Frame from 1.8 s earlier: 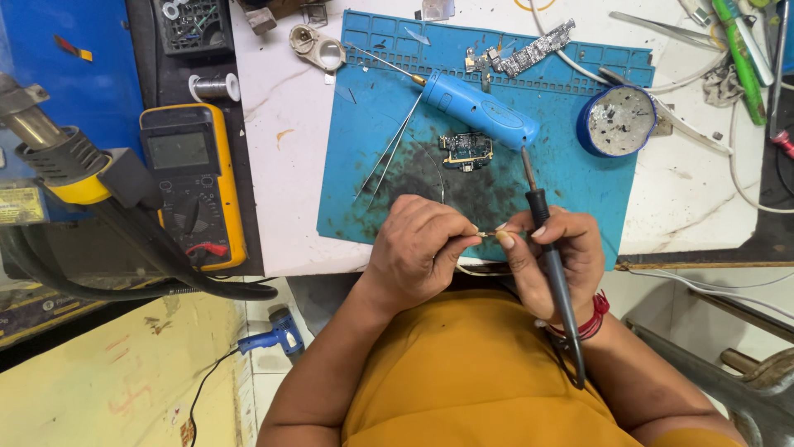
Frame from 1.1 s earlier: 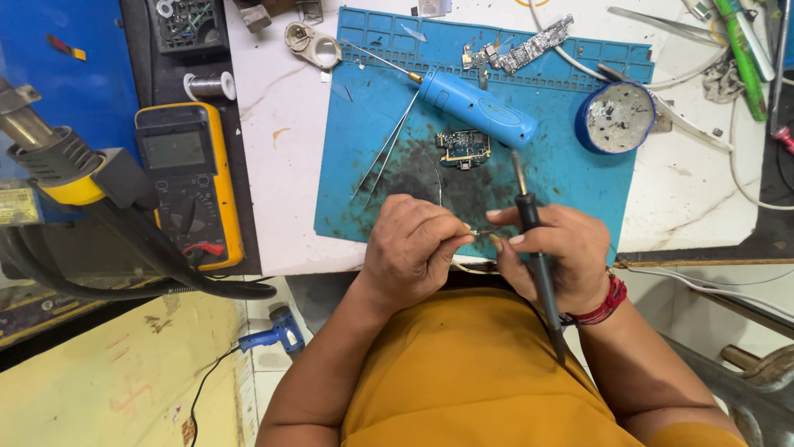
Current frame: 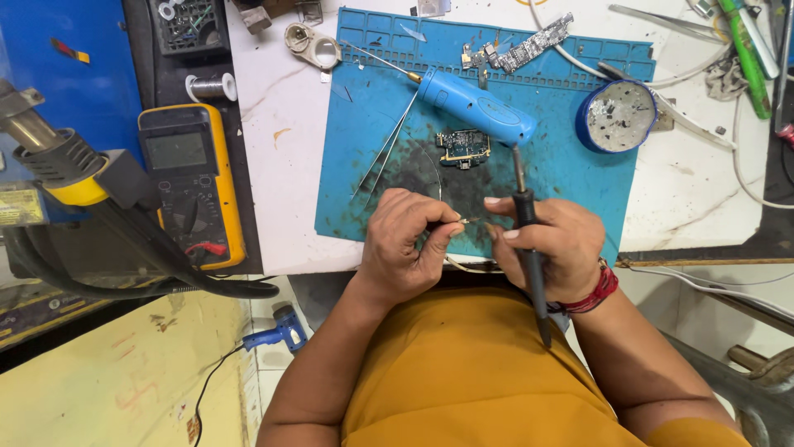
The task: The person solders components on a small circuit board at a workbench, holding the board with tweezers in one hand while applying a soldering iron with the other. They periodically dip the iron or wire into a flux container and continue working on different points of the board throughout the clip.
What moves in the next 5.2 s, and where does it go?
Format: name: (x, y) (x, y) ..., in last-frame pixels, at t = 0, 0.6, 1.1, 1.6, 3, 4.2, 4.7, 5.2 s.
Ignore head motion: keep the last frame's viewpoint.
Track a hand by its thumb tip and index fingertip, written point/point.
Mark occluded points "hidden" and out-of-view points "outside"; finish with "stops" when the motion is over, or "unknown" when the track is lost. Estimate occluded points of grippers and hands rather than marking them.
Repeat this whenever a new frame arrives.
black-handled soldering iron: (531, 246) (530, 243) (636, 199) (541, 242) (544, 247) (530, 250) (571, 223) (538, 241)
left hand: (461, 223)/(449, 223) (474, 226)/(462, 225) (468, 222)/(456, 222) (464, 219)/(455, 217) (466, 243)/(456, 239) (457, 231)/(446, 228) (450, 197)/(440, 196) (460, 194)/(445, 209)
right hand: (494, 229)/(516, 229) (497, 227)/(517, 226) (601, 167)/(634, 171) (499, 223)/(528, 224) (505, 243)/(525, 229) (486, 243)/(515, 236) (556, 229)/(586, 191) (508, 216)/(520, 206)

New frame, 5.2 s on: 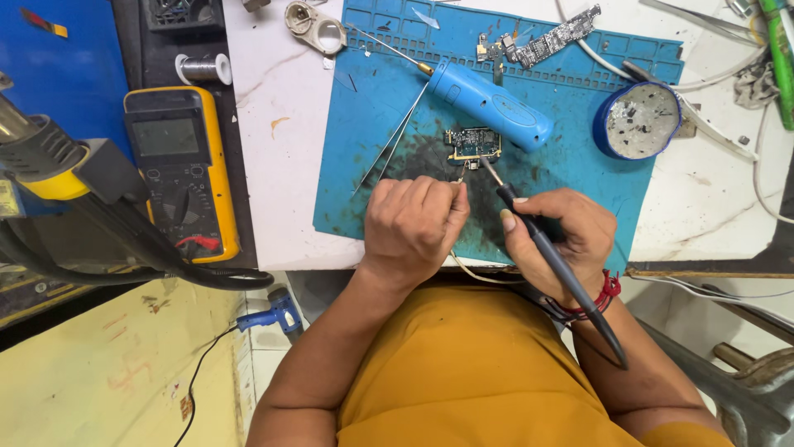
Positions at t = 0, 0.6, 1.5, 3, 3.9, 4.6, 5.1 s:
black-handled soldering iron: (541, 241) (541, 240) (592, 243) (545, 239) stops
metal tweezers: (391, 140) (391, 140) (391, 140) (391, 140) (391, 140) (333, 156) (408, 158)
white cable with stripped end: (459, 262) (459, 262) (460, 262) (464, 265) (474, 260) (476, 245) (476, 245)
left hand: (463, 188)/(447, 203) (469, 189)/(450, 208) (463, 180)/(446, 197) (472, 197)/(456, 212) (476, 201)/(464, 201) (338, 174)/(331, 166) (435, 162)/(431, 150)
right hand: (511, 213)/(524, 204) (509, 213)/(520, 203) (565, 219)/(573, 206) (507, 214)/(523, 209) (507, 213)/(522, 210) (501, 208)/(517, 207) (503, 208)/(517, 207)

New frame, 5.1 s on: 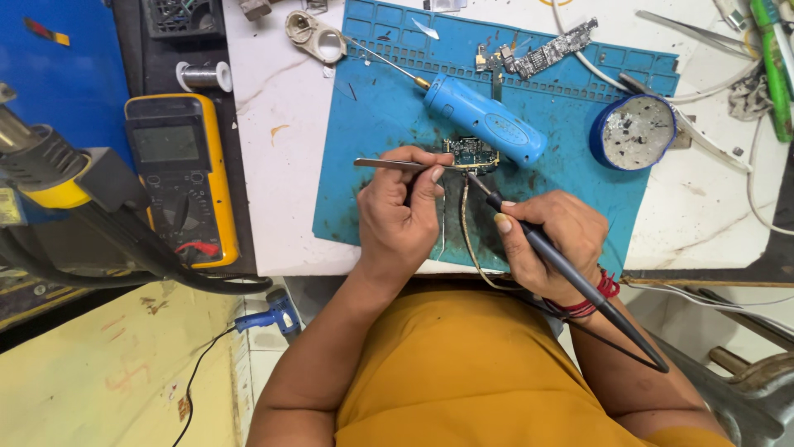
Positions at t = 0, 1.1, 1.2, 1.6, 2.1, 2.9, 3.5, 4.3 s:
black-handled soldering iron: (537, 242) (532, 248) (540, 253) (555, 247) (617, 244) (572, 244) (548, 224) (533, 217)
left hand: (434, 168)/(430, 156) (441, 166)/(437, 158) (443, 167)/(439, 157) (443, 167)/(440, 157) (444, 168)/(443, 159) (447, 160)/(443, 150) (445, 158)/(443, 148) (439, 151)/(437, 143)
right hand: (501, 213)/(515, 212) (501, 222)/(515, 219) (511, 224)/(522, 221) (528, 218)/(540, 214) (598, 215)/(589, 212) (539, 214)/(548, 200) (510, 194)/(522, 191) (497, 189)/(506, 186)

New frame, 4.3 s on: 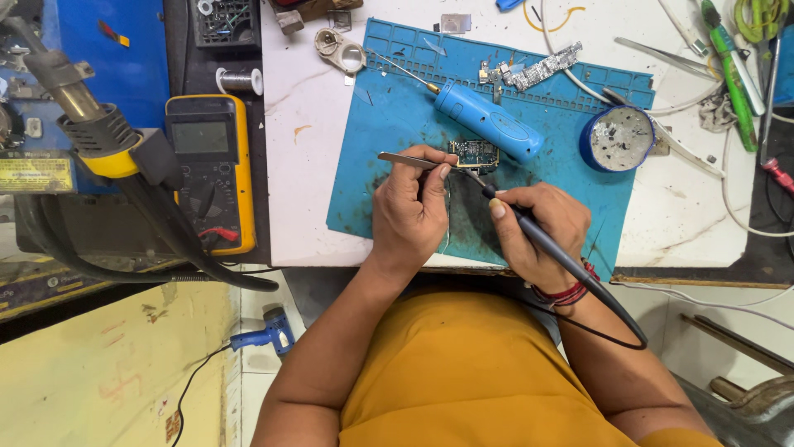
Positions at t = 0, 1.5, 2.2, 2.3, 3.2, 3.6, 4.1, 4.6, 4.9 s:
black-handled soldering iron: (530, 227) (539, 243) (538, 246) (539, 245) (543, 237) (553, 240) (544, 239) stops
metal tweezers: (422, 163) (427, 176) stops
left hand: (442, 164)/(440, 156) (444, 176)/(443, 166) stops
right hand: (495, 201)/(504, 198) (508, 211)/(517, 217) (508, 213)/(518, 219) (507, 212)/(517, 218) (510, 206)/(526, 201) (507, 213)/(521, 211) (501, 214)/(514, 210) stops

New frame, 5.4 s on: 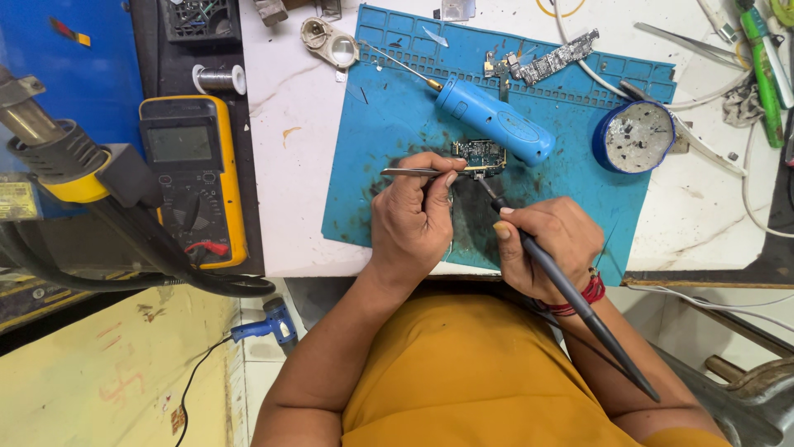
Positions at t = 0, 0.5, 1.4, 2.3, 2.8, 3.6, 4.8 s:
black-handled soldering iron: (536, 251) (534, 250) (549, 227) (558, 125) (559, 157) (563, 202) (539, 245)
metal tweezers: (429, 173) (430, 173) (410, 159) (451, 127) (425, 173) (369, 160) (424, 169)
small circuit board: (480, 156) (480, 156) (480, 156) (470, 139) (456, 149) (456, 154) (474, 157)
blue electric screwdriver: (495, 120) (495, 120) (495, 120) (532, 74) (532, 96) (550, 97) (550, 97)
left hand: (448, 173)/(445, 163) (449, 173)/(446, 163) (432, 169)/(437, 158) (448, 155)/(445, 116) (446, 174)/(423, 168) (416, 165)/(410, 152) (458, 168)/(452, 165)
right hand: (498, 216)/(512, 213) (496, 215)/(511, 212) (520, 197)/(528, 184) (530, 116)/(565, 90) (533, 136)/(560, 118) (523, 171)/(540, 148) (512, 214)/(519, 217)

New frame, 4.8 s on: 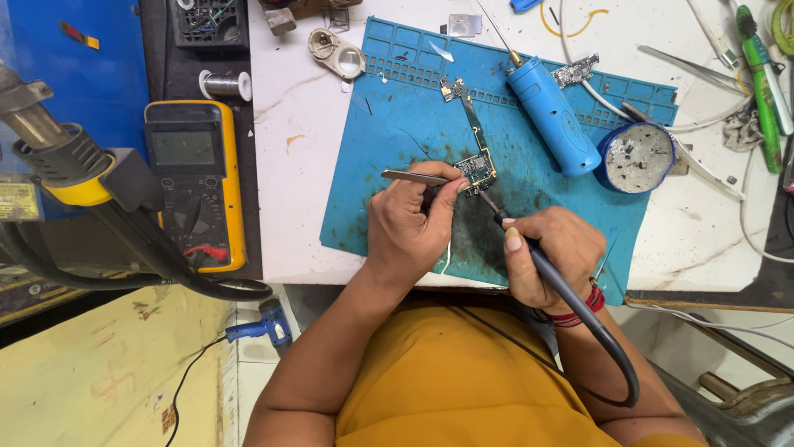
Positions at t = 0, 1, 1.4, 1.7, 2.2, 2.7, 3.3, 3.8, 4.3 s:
black-handled soldering iron: (537, 258) (537, 256) (546, 259) (562, 239) (556, 242) (565, 241) (563, 236) stops
right hand: (512, 227)/(518, 230) (514, 223)/(517, 228) (523, 224)/(528, 222) (523, 220)/(539, 205) (519, 214)/(530, 214) (524, 214)/(534, 211) (526, 210)/(534, 209) (523, 205)/(532, 204) (519, 208)/(531, 204)

